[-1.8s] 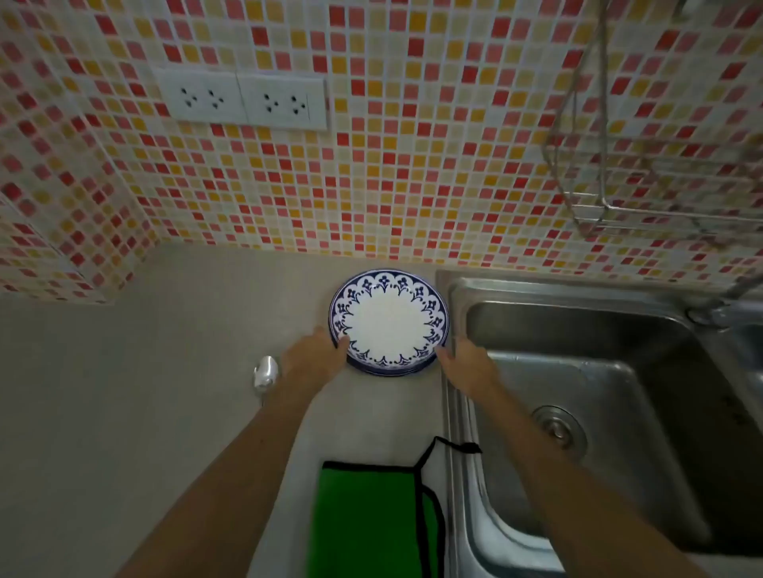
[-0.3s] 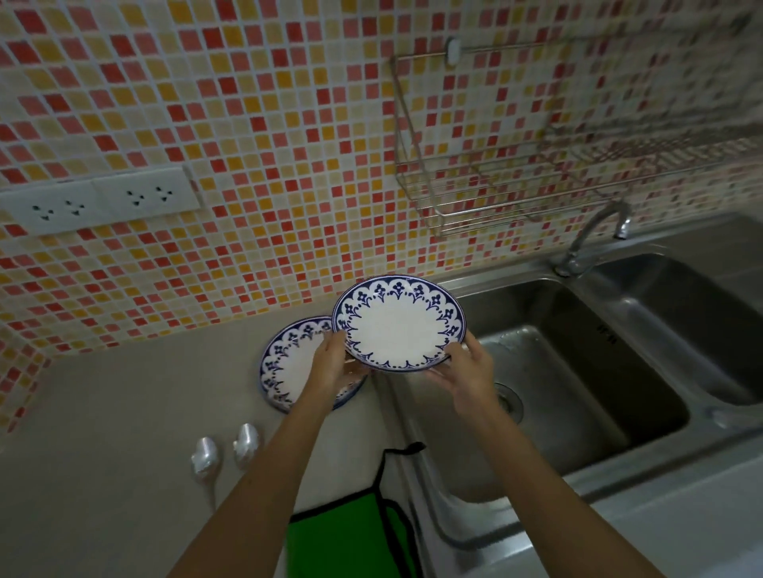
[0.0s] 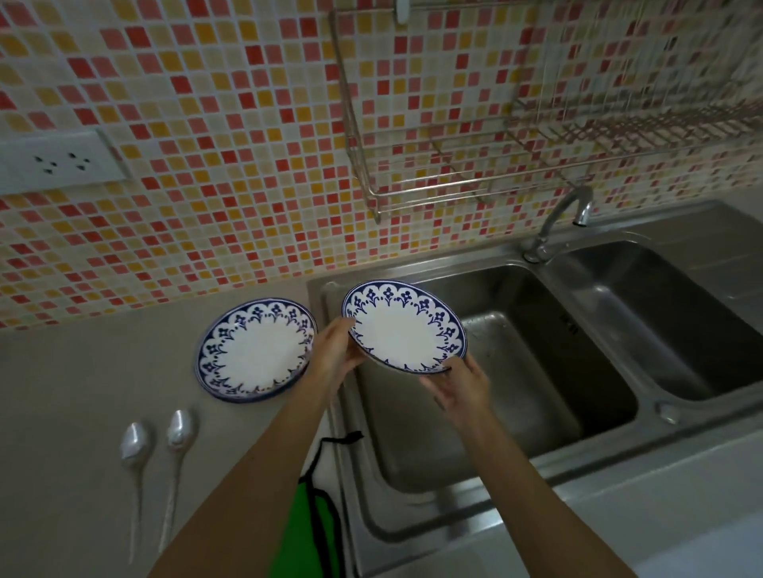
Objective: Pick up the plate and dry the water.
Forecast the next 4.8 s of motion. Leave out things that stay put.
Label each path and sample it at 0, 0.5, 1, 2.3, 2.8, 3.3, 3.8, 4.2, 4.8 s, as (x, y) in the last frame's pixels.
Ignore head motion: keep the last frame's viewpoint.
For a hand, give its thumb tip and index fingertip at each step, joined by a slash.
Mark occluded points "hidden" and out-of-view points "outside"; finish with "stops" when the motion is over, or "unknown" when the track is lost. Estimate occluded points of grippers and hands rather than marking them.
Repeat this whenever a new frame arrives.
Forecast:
white plate with blue patterned rim: (403, 327) (401, 356) (387, 349) (137, 438) (151, 451) (192, 464) (191, 412) (185, 427) (224, 437)
green cloth with black trim: (308, 534) (308, 534) (308, 534) (297, 526) (261, 413) (201, 368) (181, 461) (256, 321) (211, 361)
left hand: (357, 322)/(363, 319) (397, 319)/(391, 319) (389, 310)/(378, 306) (8, 451)/(78, 427) (36, 438)/(101, 427) (45, 396)/(128, 382) (49, 369)/(135, 372) (31, 363)/(132, 366) (52, 356)/(156, 337)
right hand: (438, 364)/(442, 342) (408, 380)/(403, 400) (399, 397)/(387, 397) outside/(239, 535) (181, 442)/(197, 409) (80, 448)/(105, 358) outside/(63, 466) (150, 376)/(171, 295) (84, 459)/(118, 348)

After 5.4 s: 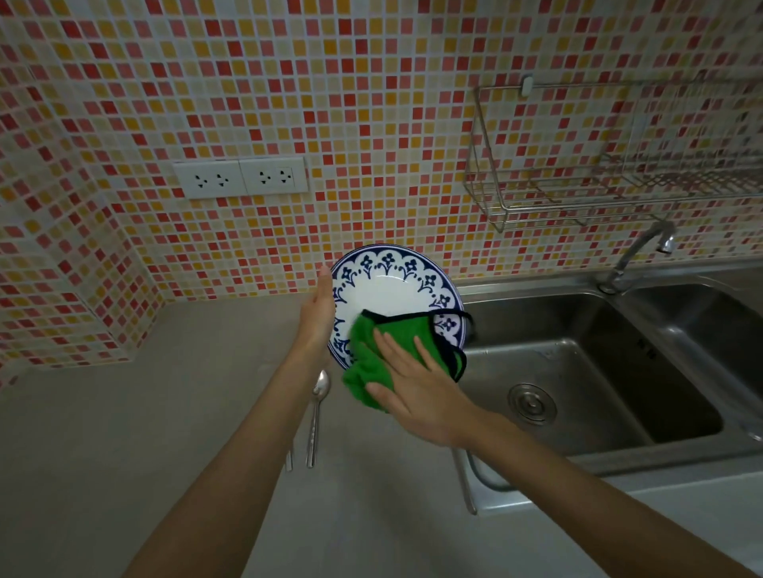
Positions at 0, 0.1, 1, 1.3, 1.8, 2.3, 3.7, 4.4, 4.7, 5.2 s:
white plate with blue patterned rim: (395, 313) (407, 317) (407, 311) (416, 290) (460, 313) (407, 312) (453, 322) (415, 293) (449, 332) (405, 305)
green cloth with black trim: (399, 355) (386, 347) (466, 310) (459, 284) (449, 298) (459, 304) (458, 264) (468, 317) (453, 270) (441, 306)
left hand: (332, 264)/(352, 282) (335, 263)/(364, 282) (364, 238)/(341, 248) (366, 275)/(387, 284) (420, 266)/(447, 274) (352, 267)/(378, 259) (414, 249)/(436, 252) (373, 253)/(391, 255) (408, 263)/(432, 264) (359, 259)/(384, 256)
right hand: (372, 386)/(360, 339) (352, 372)/(347, 321) (456, 280)/(456, 277) (467, 298)/(457, 263) (422, 251)/(424, 219) (456, 269)/(450, 260) (416, 231)/(410, 223) (444, 289)/(441, 272) (407, 233)/(403, 223) (435, 273)/(435, 285)

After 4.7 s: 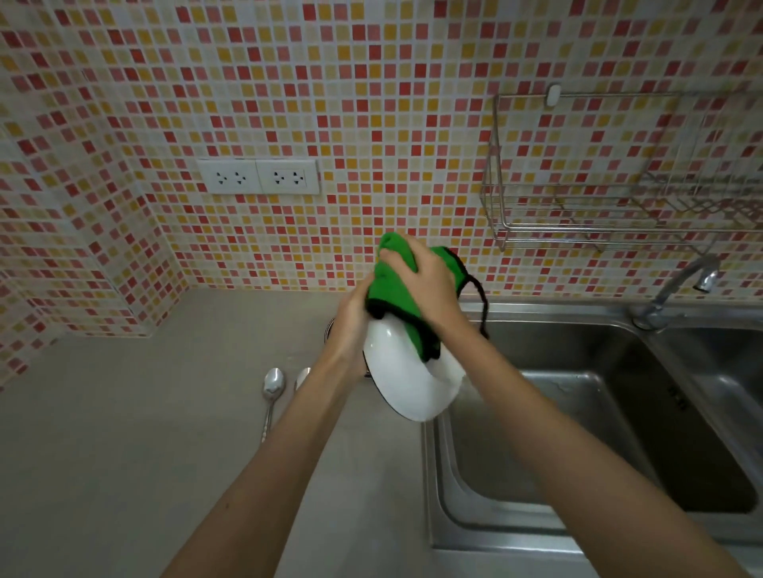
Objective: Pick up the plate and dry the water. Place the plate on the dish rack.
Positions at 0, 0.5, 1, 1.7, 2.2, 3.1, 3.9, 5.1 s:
white plate with blue patterned rim: (414, 352) (372, 318) (315, 288) (355, 293) (571, 160) (614, 167) (611, 175) (613, 179)
green cloth with black trim: (411, 288) (419, 322) (405, 406) (386, 509) stops
left hand: (379, 276)/(406, 279) (326, 267)/(355, 266) (250, 256)/(279, 246) (302, 252)/(325, 244) (531, 83)/(566, 89) (611, 178)/(583, 176) (602, 178)/(557, 175) (339, 332)/(318, 323)
right hand: (377, 245)/(386, 234) (419, 288)/(424, 300) (411, 369)/(404, 372) (420, 401)/(444, 370) (643, 134)/(622, 152) (661, 151)/(662, 163) (658, 160)/(686, 164) (405, 345)/(427, 346)

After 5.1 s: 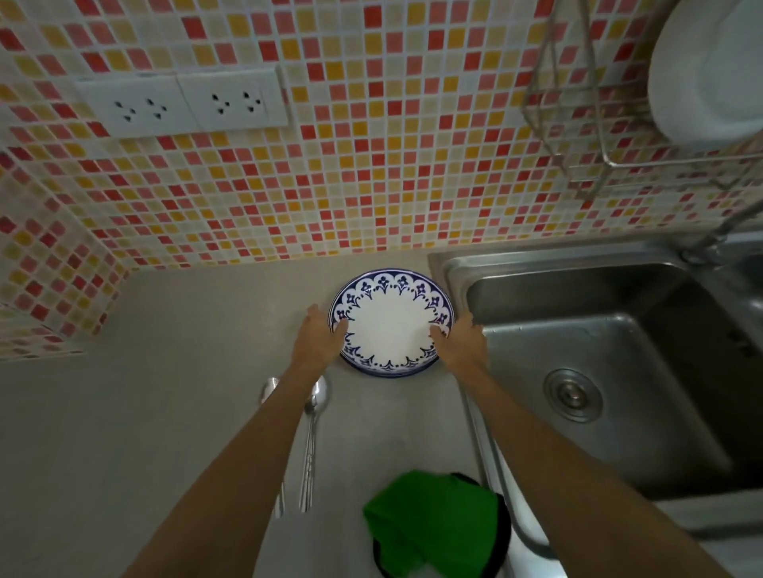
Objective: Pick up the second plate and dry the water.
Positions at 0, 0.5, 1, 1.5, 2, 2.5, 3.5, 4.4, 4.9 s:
white plate with blue patterned rim: (391, 322) (392, 323) (414, 296) (531, 334) (544, 368) (555, 355) (339, 376) (422, 419) (387, 381)
green cloth with black trim: (438, 524) (438, 524) (438, 524) (438, 524) (438, 524) (438, 524) (420, 507) (384, 336) (404, 424)
left hand: (346, 319)/(314, 308) (342, 333)/(334, 308) (352, 299)/(355, 265) (476, 288)/(475, 279) (565, 299)/(548, 292) (561, 286)/(553, 301) (238, 387)/(269, 367) (309, 358)/(341, 349) (285, 343)/(319, 337)
right hand: (434, 327)/(459, 322) (447, 334)/(449, 312) (477, 315)/(476, 285) (578, 364)/(562, 354) (555, 418)/(529, 408) (567, 404)/(545, 393) (405, 558)/(400, 483) (334, 372)/(329, 297) (354, 483)/(350, 400)

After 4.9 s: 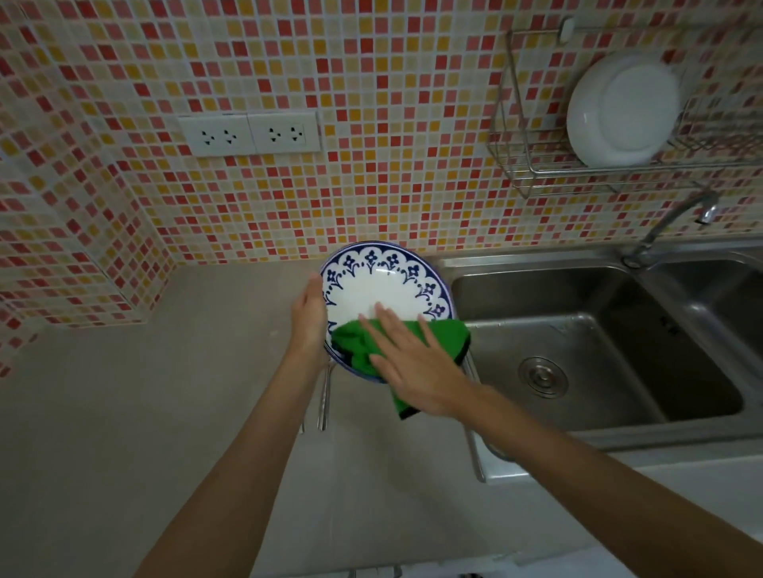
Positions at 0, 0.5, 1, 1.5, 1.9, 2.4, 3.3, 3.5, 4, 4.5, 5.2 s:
white plate with blue patterned rim: (387, 310) (404, 314) (414, 303) (417, 307) (419, 290) (434, 322) (424, 332) (426, 321) (418, 276) (419, 235) (407, 278)
green cloth with black trim: (399, 349) (438, 263) (398, 334) (450, 275) (413, 344) (418, 264) (467, 277) (473, 275) (446, 267) (428, 260) (447, 244)
left hand: (322, 274)/(342, 281) (336, 262)/(362, 273) (345, 258)/(373, 270) (357, 247)/(378, 262) (354, 239)/(378, 256) (360, 234)/(397, 248) (399, 236)/(420, 258) (374, 223)/(369, 232) (380, 266)/(391, 267) (364, 219)/(387, 214) (353, 221)/(372, 217)
right hand: (367, 355)/(364, 310) (406, 261)/(408, 211) (357, 328)/(359, 285) (426, 274)/(434, 241) (391, 347)/(379, 304) (384, 263)/(409, 210) (432, 274)/(437, 272) (447, 267)/(458, 271) (461, 269)/(457, 241) (432, 266)/(442, 211) (419, 188)/(409, 206)

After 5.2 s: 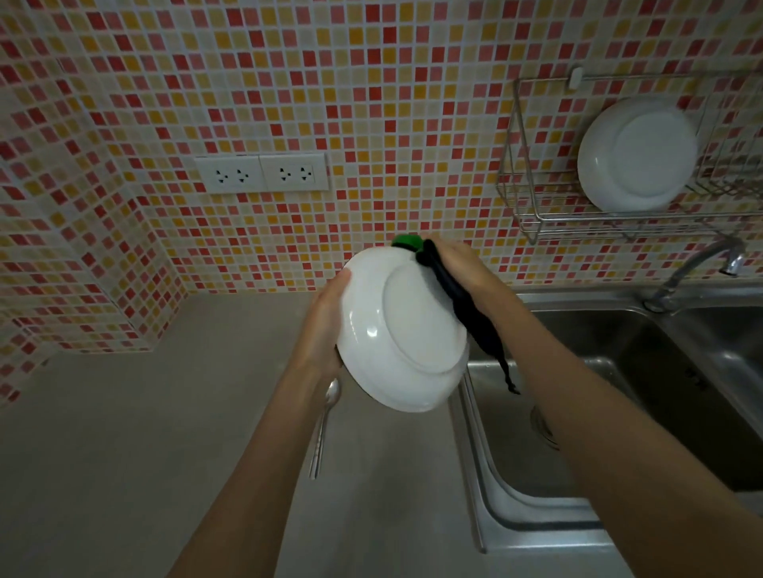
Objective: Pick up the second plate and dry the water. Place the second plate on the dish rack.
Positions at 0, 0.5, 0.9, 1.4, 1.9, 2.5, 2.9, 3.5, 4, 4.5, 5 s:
white plate with blue patterned rim: (402, 329) (376, 330) (395, 318) (391, 325) (405, 321) (390, 305) (413, 336) (400, 364) (342, 312) (387, 319) (607, 254)
green cloth with black trim: (451, 288) (423, 339) (410, 288) (453, 335) (393, 281) (442, 349) (426, 301) (479, 337) (421, 446) (412, 485) (412, 485)
left hand: (349, 269)/(369, 265) (327, 294)/(350, 290) (367, 270)/(388, 274) (337, 277)/(353, 273) (370, 269)/(391, 271) (330, 270)/(351, 261) (368, 282)/(392, 278) (343, 304)/(372, 302) (282, 281)/(306, 271) (334, 286)/(356, 279) (547, 198)/(582, 202)
right hand: (419, 235)/(410, 252) (433, 324)/(428, 306) (400, 272)/(394, 238) (457, 283)/(437, 291) (400, 257)/(390, 233) (469, 320)/(463, 297) (391, 260)/(399, 224) (446, 269)/(430, 293) (421, 404)/(421, 425) (451, 436)/(453, 409) (679, 213)/(647, 232)

